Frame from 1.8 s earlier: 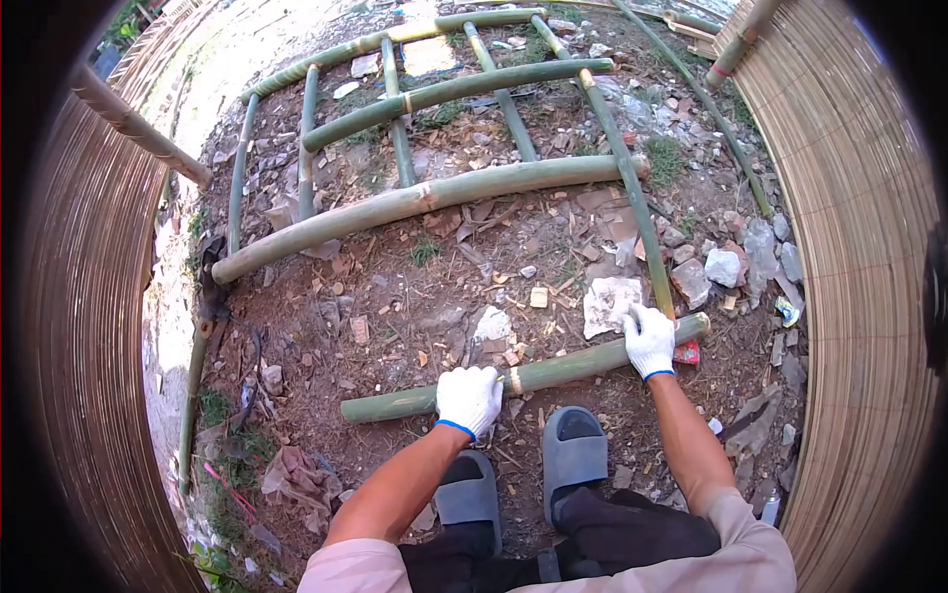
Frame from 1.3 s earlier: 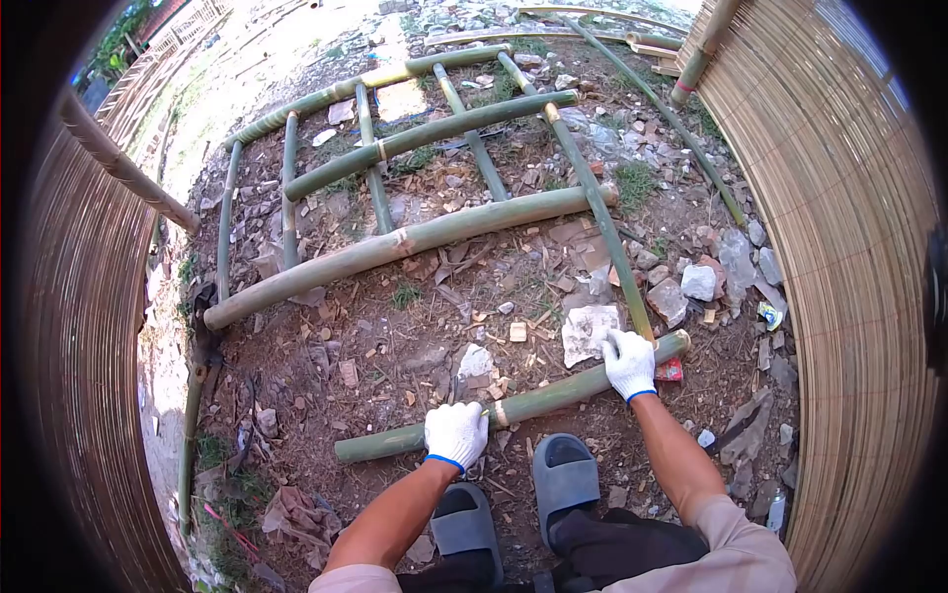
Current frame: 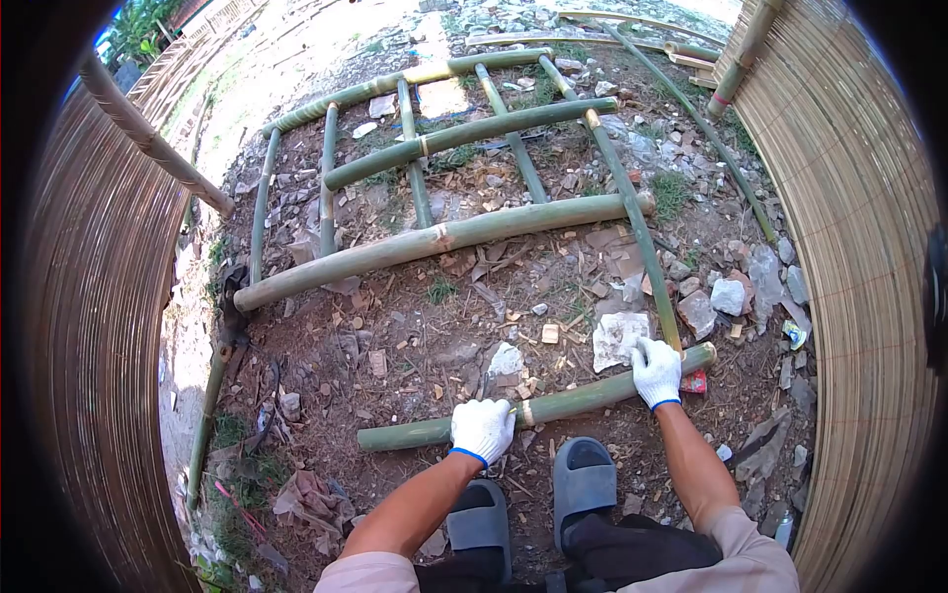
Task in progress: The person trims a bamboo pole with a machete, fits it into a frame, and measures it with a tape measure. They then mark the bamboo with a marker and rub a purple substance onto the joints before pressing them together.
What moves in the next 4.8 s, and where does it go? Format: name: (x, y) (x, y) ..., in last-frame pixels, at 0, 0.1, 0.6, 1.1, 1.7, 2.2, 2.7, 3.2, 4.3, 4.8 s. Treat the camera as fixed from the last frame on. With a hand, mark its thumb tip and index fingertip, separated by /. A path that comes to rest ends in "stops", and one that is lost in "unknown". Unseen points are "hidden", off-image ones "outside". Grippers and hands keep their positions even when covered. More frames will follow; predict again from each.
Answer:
short thick green bamboo pole: (544, 408) (544, 408) (546, 409) (544, 410) (544, 409) (545, 409) (546, 409) (544, 410) (548, 436) (551, 432)
thin dark marking tool: (483, 387) (483, 387) (482, 387) (483, 388) (482, 388) (483, 388) (482, 388) (482, 388) (505, 423) (507, 427)

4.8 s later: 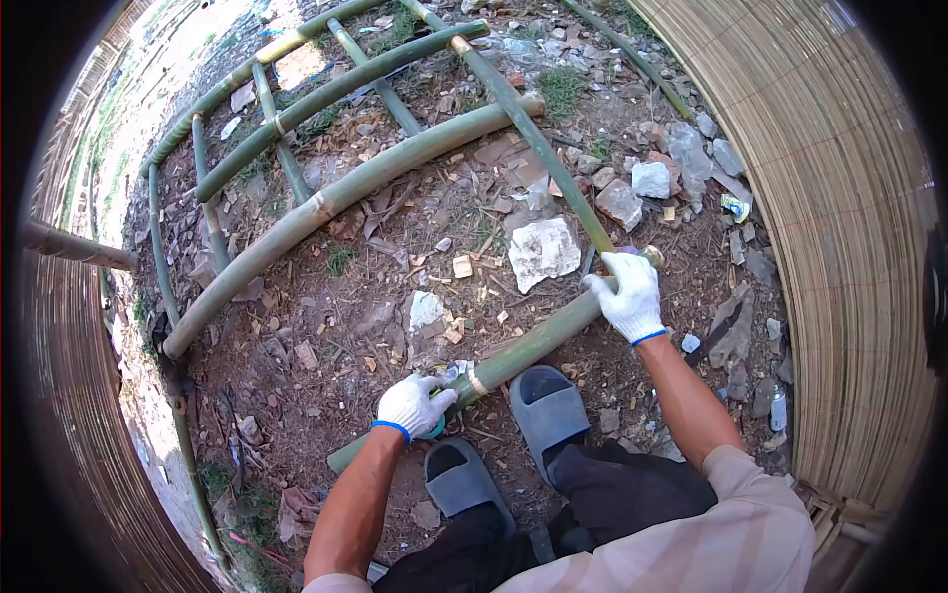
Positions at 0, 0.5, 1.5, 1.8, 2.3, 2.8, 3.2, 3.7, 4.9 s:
turquoise tape measure: (431, 427) (421, 430) (415, 424) (415, 402) (412, 386) (394, 394) (398, 394) (377, 361) (377, 361)
thin dark marking tool: (446, 380) (444, 378) (437, 380) (432, 378) (414, 346) hidden hidden hidden hidden
left hand: (453, 395)/(441, 388) (438, 397)/(433, 389) (429, 390)/(419, 392) (419, 366)/(408, 376) (413, 357)/(397, 366) (392, 361)/(386, 369) (390, 362)/(383, 373) (456, 242)/(426, 230) (601, 148)/(571, 113)
right hand: (591, 285)/(606, 260) (641, 263)/(659, 254) (640, 266)/(658, 256) (639, 265)/(657, 256) (640, 266)/(659, 254) (671, 315)/(692, 293) (667, 293)/(684, 264) (602, 185)/(613, 165) (528, 22)/(535, 4)

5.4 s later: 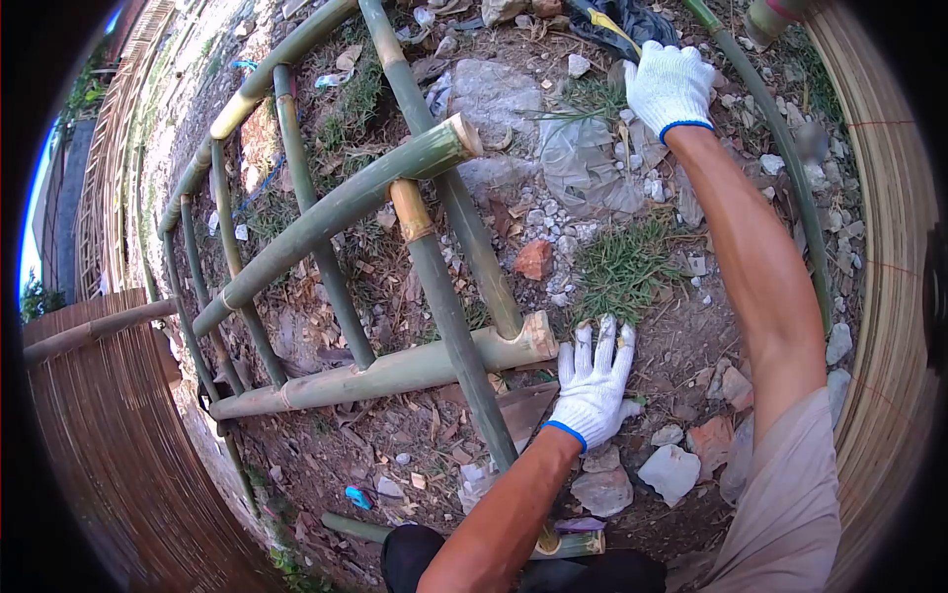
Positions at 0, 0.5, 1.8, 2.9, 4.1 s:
short thick green bamboo pole: (363, 529) (363, 529) (363, 529) outside outside
yellow and black hacksaw with black plastic bag: (615, 25) (679, 202) (674, 323) stops
right hand: (632, 67)/(655, 62) (693, 281)/(711, 274) (477, 452)/(514, 428) (564, 540)/(580, 526) (574, 523)/(584, 519)

